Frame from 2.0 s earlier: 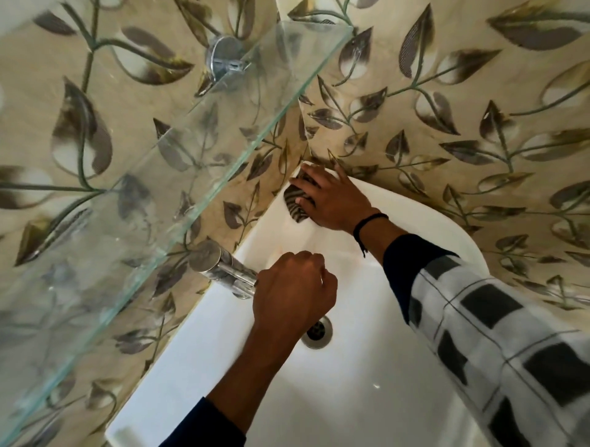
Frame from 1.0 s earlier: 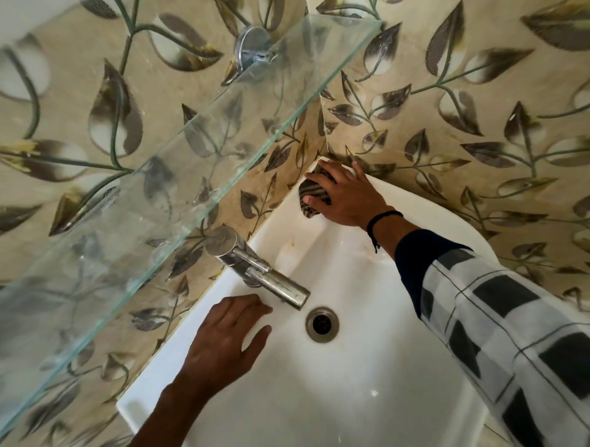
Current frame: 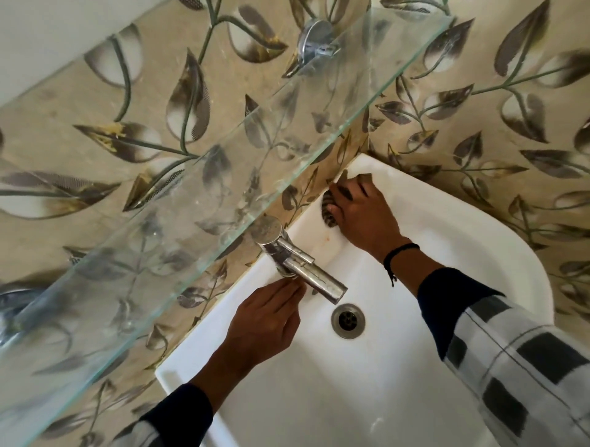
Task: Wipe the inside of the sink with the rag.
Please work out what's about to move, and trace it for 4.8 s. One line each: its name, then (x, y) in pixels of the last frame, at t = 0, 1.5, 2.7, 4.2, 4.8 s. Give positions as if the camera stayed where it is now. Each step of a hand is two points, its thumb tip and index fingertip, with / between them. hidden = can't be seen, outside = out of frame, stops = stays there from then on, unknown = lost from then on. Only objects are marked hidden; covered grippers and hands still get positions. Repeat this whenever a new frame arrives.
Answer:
dark striped rag: (335, 203) (322, 222) (310, 228) (307, 227) (324, 222)
right hand: (333, 203)/(335, 186) (316, 230)/(319, 212) (310, 250)/(296, 240) (307, 249)/(294, 238) (324, 238)/(313, 218)

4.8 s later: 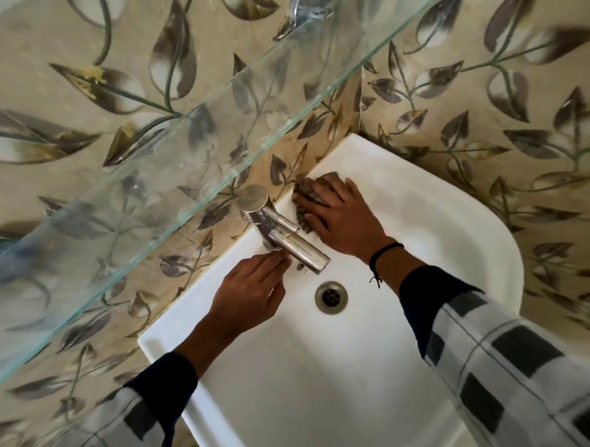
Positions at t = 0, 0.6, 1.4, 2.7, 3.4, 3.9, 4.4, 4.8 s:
dark striped rag: (312, 198) (314, 195) (366, 163) (360, 166) (366, 169) (415, 192) (388, 215) (349, 218)
right hand: (311, 214)/(301, 195) (321, 207)/(309, 188) (364, 175)/(361, 155) (356, 180)/(354, 157) (365, 183)/(361, 162) (419, 207)/(410, 180) (394, 205)/(405, 196) (343, 222)/(358, 209)

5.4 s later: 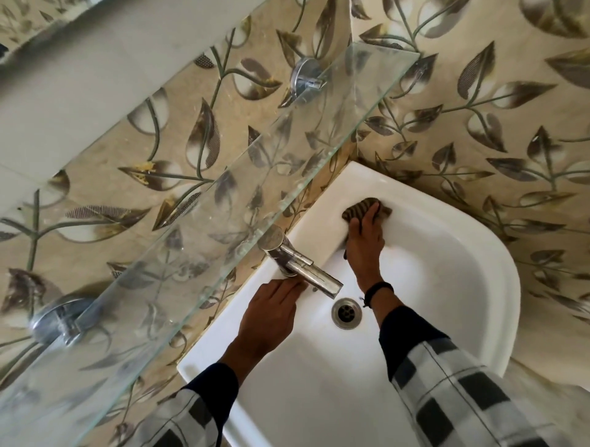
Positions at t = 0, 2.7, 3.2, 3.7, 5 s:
dark striped rag: (364, 215) (353, 245) (356, 241) (359, 237) (354, 245)
right hand: (355, 222)/(369, 205) (332, 270)/(349, 248) unknown

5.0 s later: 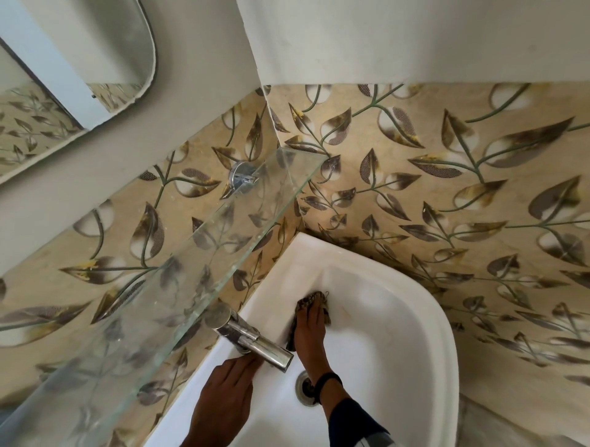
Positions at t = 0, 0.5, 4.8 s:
dark striped rag: (310, 311) (309, 311) (258, 404)
left hand: (248, 384)/(258, 362) (249, 383)/(259, 362) (242, 368)/(258, 360)
right hand: (288, 347)/(298, 322) (298, 338)/(305, 316) (256, 400)/(273, 385)

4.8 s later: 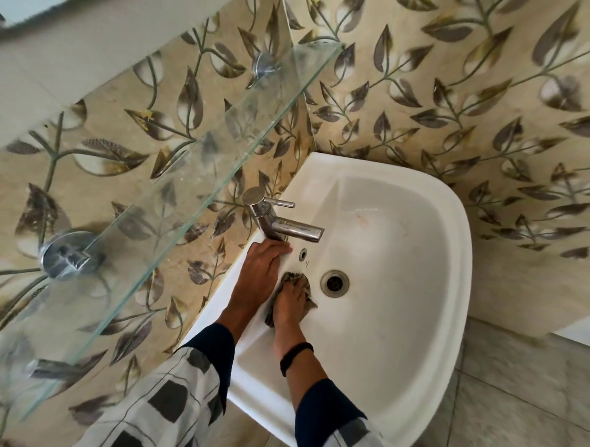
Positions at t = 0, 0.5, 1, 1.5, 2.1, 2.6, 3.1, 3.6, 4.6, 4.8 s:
dark striped rag: (290, 293) (292, 289) (276, 326) (291, 346) (292, 340) (292, 342) (300, 335) (264, 362) (328, 345) (306, 352)
right hand: (289, 286)/(301, 280) (297, 279)/(308, 266) (260, 327)/(270, 305) (260, 352)/(261, 355) (268, 344)/(291, 320) (269, 344)/(289, 321) (277, 347)/(283, 323) (264, 363)/(268, 382) (296, 366)/(301, 336) (289, 368)/(290, 343)

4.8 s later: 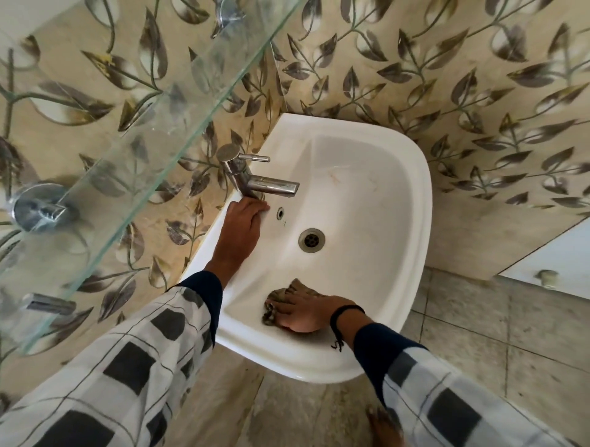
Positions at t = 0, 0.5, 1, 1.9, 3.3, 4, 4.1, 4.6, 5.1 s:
dark striped rag: (288, 300) (322, 287) (294, 314) (350, 299) (347, 274) (377, 252) (374, 269) (364, 255) (376, 240)
right hand: (273, 314)/(272, 295) (297, 311)/(296, 289) (280, 335)/(276, 315) (325, 322)/(322, 299) (329, 297)/(323, 274) (366, 275)/(359, 253) (361, 290)/(355, 265) (351, 280)/(343, 254) (361, 265)/(356, 236)

